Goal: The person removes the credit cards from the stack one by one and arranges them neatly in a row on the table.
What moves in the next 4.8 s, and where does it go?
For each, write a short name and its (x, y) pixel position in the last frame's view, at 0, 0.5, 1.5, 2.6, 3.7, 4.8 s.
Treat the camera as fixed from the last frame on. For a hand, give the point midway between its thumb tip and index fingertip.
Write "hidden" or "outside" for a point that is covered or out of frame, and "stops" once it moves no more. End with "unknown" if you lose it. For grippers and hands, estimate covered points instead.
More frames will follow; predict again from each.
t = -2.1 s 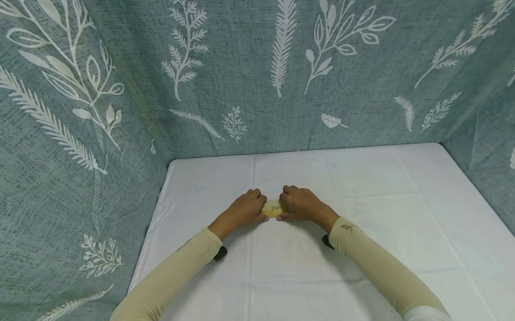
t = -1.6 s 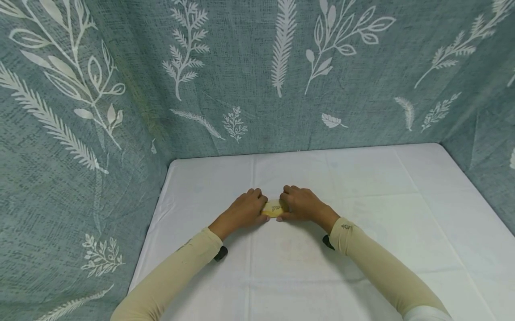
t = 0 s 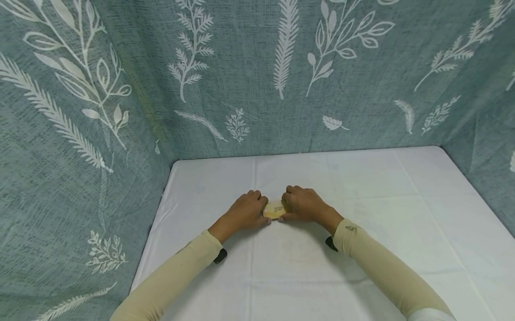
yellow credit card: (274, 210) (274, 211) (274, 214) (272, 214) (266, 220) (262, 225)
left hand: (258, 210) (257, 212) (256, 215) (254, 215) (246, 220) (242, 225)
right hand: (271, 209) (270, 210) (272, 215) (271, 216) (266, 222) (262, 225)

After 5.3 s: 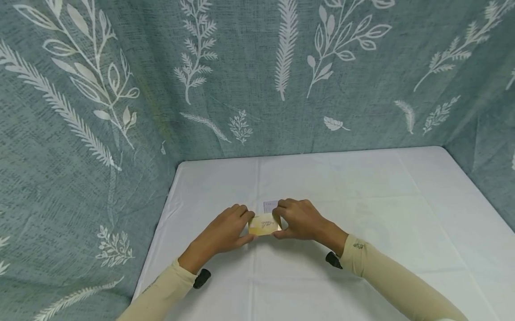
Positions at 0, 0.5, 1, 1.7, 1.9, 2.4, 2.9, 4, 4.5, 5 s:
yellow credit card: (264, 225) (263, 226) (261, 227) (256, 227) (256, 229) (256, 233) (255, 233) (248, 234) (245, 233) (243, 234)
left hand: (245, 224) (243, 226) (242, 226) (237, 227) (237, 228) (237, 232) (236, 232) (229, 233) (227, 233) (225, 234)
right hand: (264, 225) (262, 226) (261, 226) (256, 227) (255, 227) (256, 232) (255, 232) (248, 233) stops

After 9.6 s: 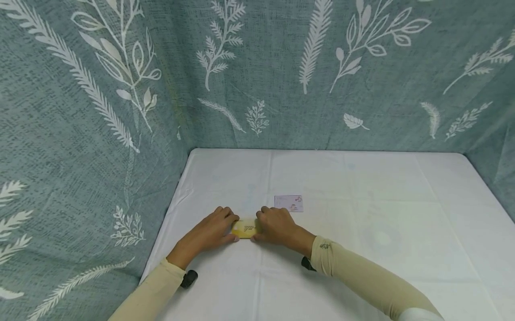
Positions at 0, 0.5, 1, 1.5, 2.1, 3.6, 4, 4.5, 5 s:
left hand: (230, 227) (230, 227) (228, 227) (228, 226) (228, 226) (228, 227) (230, 225) (241, 218) (256, 209)
right hand: (246, 227) (247, 228) (245, 228) (246, 228) (245, 227) (246, 228) (256, 216) (276, 208) (285, 204)

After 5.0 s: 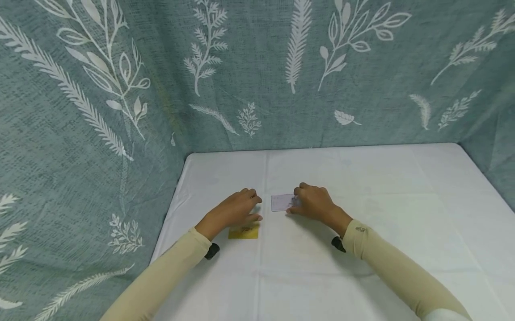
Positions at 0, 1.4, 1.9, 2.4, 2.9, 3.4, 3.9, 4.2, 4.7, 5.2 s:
left hand: (251, 209) (265, 203) stops

